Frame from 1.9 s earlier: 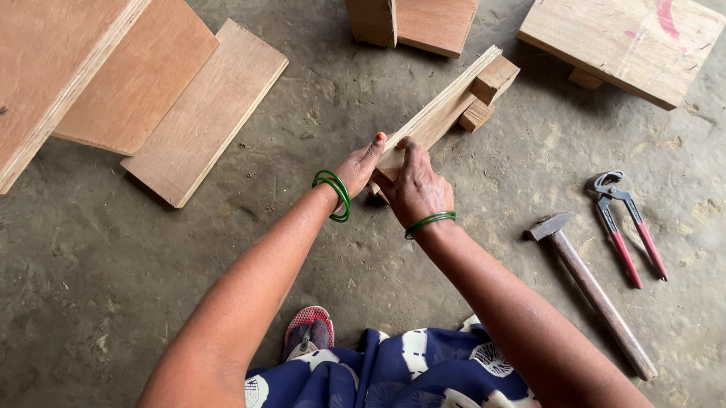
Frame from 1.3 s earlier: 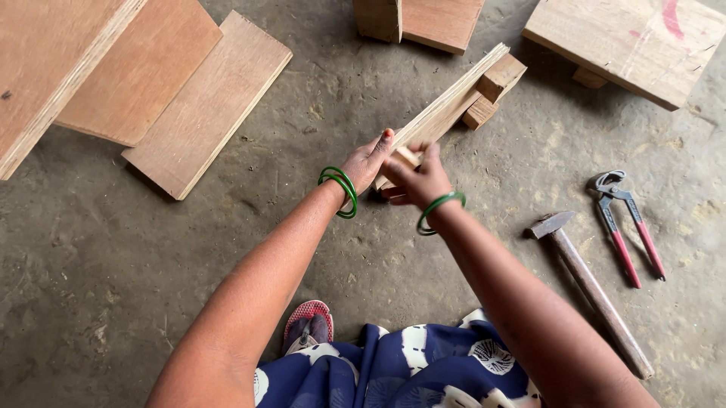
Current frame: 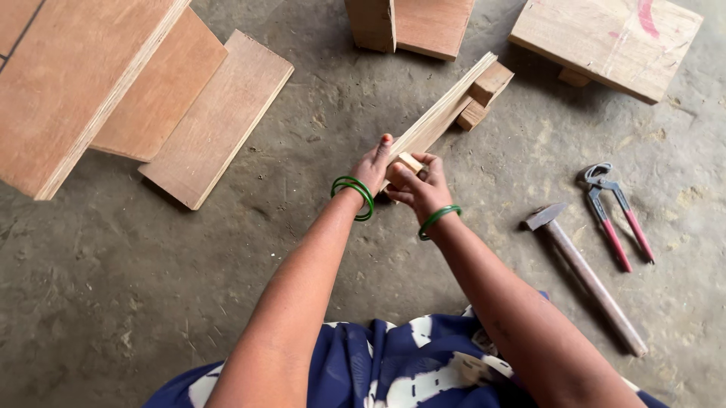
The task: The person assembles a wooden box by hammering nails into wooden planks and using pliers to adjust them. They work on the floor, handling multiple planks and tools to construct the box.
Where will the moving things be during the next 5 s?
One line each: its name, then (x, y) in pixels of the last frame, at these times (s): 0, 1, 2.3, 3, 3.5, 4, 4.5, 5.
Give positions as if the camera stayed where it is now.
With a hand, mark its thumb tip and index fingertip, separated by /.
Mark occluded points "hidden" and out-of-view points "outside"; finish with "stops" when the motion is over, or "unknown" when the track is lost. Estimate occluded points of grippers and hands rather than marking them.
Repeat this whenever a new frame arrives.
plywood board with block legs: (438, 118) (430, 125) (430, 126) (431, 123) (434, 122) (430, 125) (430, 122) (423, 127)
small wooden block: (405, 168) (398, 177) (394, 176) (393, 188) (395, 179) (391, 187) (392, 178) (400, 199)
left hand: (386, 138)/(392, 142) (383, 147)/(393, 146) (382, 140)/(394, 141) (391, 153)/(395, 143) (389, 149)/(391, 145) (390, 153)/(396, 146) (383, 147)/(395, 144) (380, 144)/(389, 143)
right hand: (399, 167)/(413, 157) (382, 187)/(407, 166) (381, 192)/(404, 162) (396, 171)/(394, 171) (377, 191)/(401, 164) (399, 167)/(393, 174) (379, 193)/(396, 168) (402, 192)/(403, 189)

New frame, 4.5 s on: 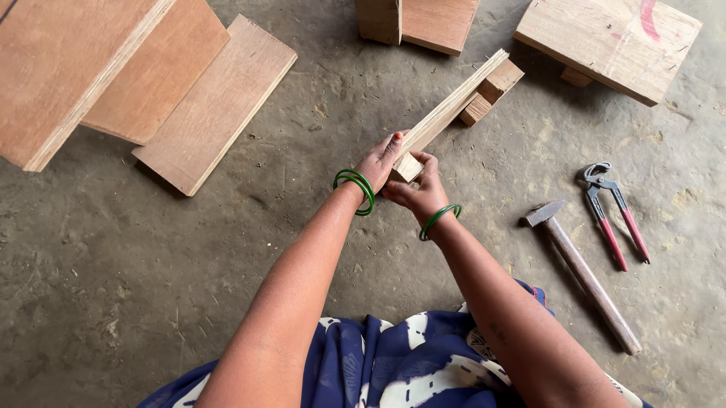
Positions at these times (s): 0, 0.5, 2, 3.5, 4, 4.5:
plywood board with block legs: (449, 110) (440, 115) (419, 142) (424, 139) stops
small wooden block: (407, 168) (413, 190) hidden (445, 202) stops
left hand: (398, 134)/(408, 132) (396, 130)/(401, 130) (387, 147)/(390, 150) (428, 146)/(424, 129) (430, 144)/(428, 128) (431, 142)/(429, 126)
right hand: (390, 183)/(409, 157) (416, 183)/(414, 180) (442, 176)/(445, 176) (457, 134)/(482, 133) (459, 136)/(491, 125) (510, 94)/(479, 119)

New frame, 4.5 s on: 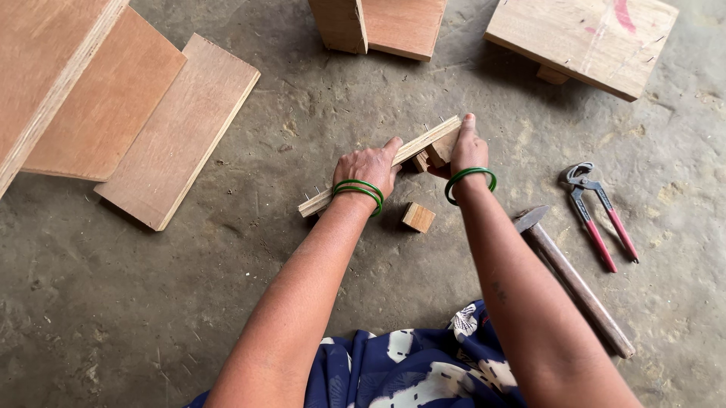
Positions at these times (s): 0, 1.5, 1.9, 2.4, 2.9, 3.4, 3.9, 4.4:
plywood board with block legs: (392, 160) (388, 160) (389, 157) (390, 154) (387, 155) (377, 135) (387, 160) (373, 178)
left hand: (394, 168)/(391, 150) (391, 167)/(388, 150) (392, 165)/(387, 149) (390, 163)/(387, 146) (389, 162)/(386, 141) (356, 133)/(343, 108) (375, 169)/(367, 159) (398, 137)/(375, 75)
right hand: (472, 112)/(445, 136) (431, 138)/(462, 127) (429, 161)/(460, 138) (427, 154)/(455, 137) (455, 143)/(458, 135) (406, 195)/(417, 174) (461, 125)/(470, 110) (423, 139)/(456, 138)

